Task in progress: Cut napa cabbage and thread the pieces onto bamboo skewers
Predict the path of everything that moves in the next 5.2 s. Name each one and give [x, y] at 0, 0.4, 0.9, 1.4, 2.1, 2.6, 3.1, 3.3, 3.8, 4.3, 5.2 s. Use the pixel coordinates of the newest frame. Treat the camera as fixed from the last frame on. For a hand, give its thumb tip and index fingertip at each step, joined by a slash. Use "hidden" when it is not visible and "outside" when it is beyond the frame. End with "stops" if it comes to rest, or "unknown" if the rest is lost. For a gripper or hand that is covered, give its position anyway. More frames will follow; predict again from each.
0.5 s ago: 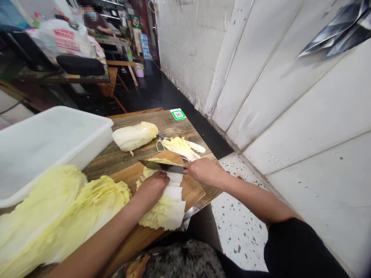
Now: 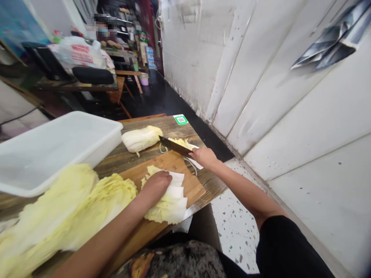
cleaver: [175, 147] [173, 161] [160, 193] [181, 165] [205, 153] [203, 156] [192, 169] [198, 161] [197, 164] [203, 195] [168, 177]
broad napa cabbage leaf: [107, 201] [107, 201] [108, 206] [128, 175] [181, 169] [178, 172] stops
short napa cabbage leaf: hidden hidden hidden hidden hidden [158, 152] [147, 162] [142, 167] [160, 186] [160, 185] [161, 183]
stack of cut cabbage pieces: [168, 203] [168, 203] [155, 220] [161, 218] stops
left hand: [169, 181]/[174, 181] [129, 222]/[124, 209] [118, 228]/[117, 215] [113, 187]/[116, 181] [166, 174]/[168, 177] [149, 167]/[151, 165] unknown
right hand: [191, 155]/[196, 155] [190, 171]/[197, 171] [181, 197]/[188, 197] [196, 177]/[201, 182] [217, 170]/[219, 177] [217, 173]/[219, 182] [211, 184]/[217, 191] [215, 179]/[219, 187] [213, 182]/[217, 190] [223, 204]/[231, 212] [190, 186]/[197, 186]

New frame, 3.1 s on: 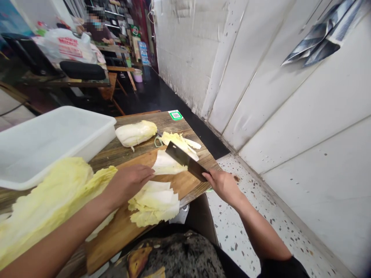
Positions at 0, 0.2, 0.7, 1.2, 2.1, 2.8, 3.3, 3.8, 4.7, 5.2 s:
cleaver: [185, 161] [191, 153] [190, 157] [196, 185] [162, 169] [155, 170] [160, 138] [187, 146] [180, 140] [162, 157]
short napa cabbage leaf: [140, 154] [135, 159] [154, 178] [154, 177] [156, 176] [153, 178] [155, 178] [157, 178] hidden hidden
right hand: [204, 174]/[209, 181] [207, 169]/[212, 177] [205, 172]/[209, 180] [215, 191]/[223, 199] [183, 177]/[191, 177] [173, 176]/[179, 177] [179, 154]/[186, 157] [204, 160]/[209, 167] [194, 152]/[200, 155] [181, 160]/[189, 162]

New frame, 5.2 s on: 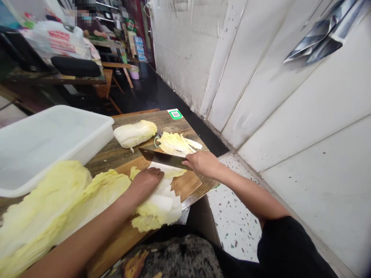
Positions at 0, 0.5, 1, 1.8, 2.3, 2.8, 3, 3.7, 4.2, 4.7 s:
cleaver: [163, 159] [185, 135] [172, 151] [161, 152] [160, 156] [161, 152] [163, 140] [174, 155] [174, 155] [178, 150]
broad napa cabbage leaf: [166, 171] [171, 156] [163, 160] [160, 165] [159, 167] [156, 167] [153, 170] [152, 176] stops
pale yellow napa cabbage leaf: [96, 199] [96, 199] [96, 199] [96, 199] [96, 199] [96, 199] [96, 199] [96, 199] [97, 201] [99, 146]
left hand: [156, 177]/[160, 178] [164, 150]/[168, 145] [163, 171]/[163, 173] [159, 175]/[162, 177] [159, 174]/[163, 177] [156, 176]/[158, 179] [154, 177]/[157, 180] [101, 216]/[98, 210] [101, 218]/[103, 227] [82, 148]/[85, 150]
right hand: [183, 161]/[191, 163] [202, 148]/[208, 153] [189, 161]/[196, 163] [180, 159]/[186, 161] [177, 161]/[183, 163] [178, 159]/[183, 159] [178, 146]/[183, 146] [188, 163]/[194, 164] [189, 163]/[194, 165] [192, 161]/[196, 164]

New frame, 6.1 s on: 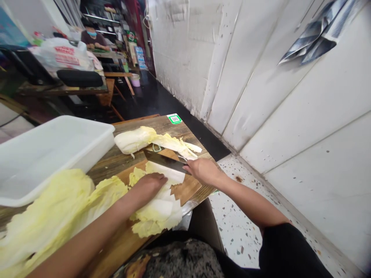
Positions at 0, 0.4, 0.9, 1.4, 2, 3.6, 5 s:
cleaver: [165, 161] [164, 164] [155, 163] [164, 145] [172, 162] [201, 154] [185, 150]
pale yellow napa cabbage leaf: [104, 198] [104, 198] [104, 198] [104, 198] [104, 198] [162, 157] [167, 163]
left hand: [162, 183]/[167, 183] [163, 183]/[168, 182] [162, 183]/[166, 185] [158, 181]/[163, 183] [108, 238]/[105, 228] [149, 154]/[146, 153] [165, 177]/[165, 171]
right hand: [183, 167]/[190, 168] [182, 169]/[188, 170] [174, 170]/[178, 172] [179, 153]/[185, 153] [187, 169]/[194, 169] [209, 168]/[209, 174] [197, 165]/[202, 169]

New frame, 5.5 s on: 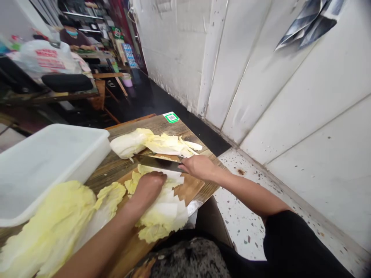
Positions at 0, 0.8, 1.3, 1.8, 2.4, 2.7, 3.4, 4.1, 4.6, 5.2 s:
cleaver: [159, 163] [152, 163] [156, 144] [172, 161] [173, 159] [174, 158] [176, 154] [177, 161] [174, 143] [175, 145]
pale yellow napa cabbage leaf: [102, 212] [102, 212] [102, 212] [102, 212] [105, 207] [105, 209] [105, 204] [147, 177] [150, 174] [164, 164]
left hand: [161, 180]/[165, 181] [163, 180]/[165, 181] [157, 188]/[160, 190] [138, 202]/[143, 197] [107, 224]/[111, 228] [112, 228]/[115, 232] [101, 215]/[108, 212] [177, 179]/[172, 176] [170, 182]/[167, 180] [173, 173]/[172, 170]
right hand: [179, 167]/[187, 167] [171, 167]/[179, 166] [174, 149]/[181, 148] [188, 167]/[195, 167] [189, 166]/[195, 167] [190, 165]/[196, 166] [192, 164]/[197, 167] [194, 162]/[201, 163] [187, 144]/[192, 145] [189, 148]/[195, 150]

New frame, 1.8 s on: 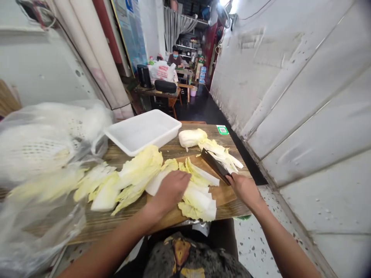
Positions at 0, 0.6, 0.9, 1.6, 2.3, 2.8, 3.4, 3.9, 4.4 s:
cleaver: [215, 165] [216, 164] [219, 163] [221, 161] [221, 167] [222, 151] [224, 153] [213, 159] [212, 160]
pale yellow napa cabbage leaf: [161, 177] [166, 172] [165, 174] [169, 171] [198, 167] [199, 166] [210, 164] [207, 168] [207, 169]
left hand: [185, 181]/[187, 180] [162, 185]/[160, 190] [163, 189]/[161, 194] [164, 176]/[166, 176] [214, 182]/[212, 177] [208, 181]/[206, 178] [211, 175]/[211, 172] [205, 173]/[208, 176] [206, 174]/[209, 177]
right hand: [228, 177]/[233, 181] [229, 176]/[233, 180] [231, 176]/[233, 180] [232, 176]/[234, 181] [236, 175]/[240, 180] [234, 157]/[236, 160] [235, 161]/[238, 165] [226, 169]/[230, 171] [225, 169]/[229, 172]

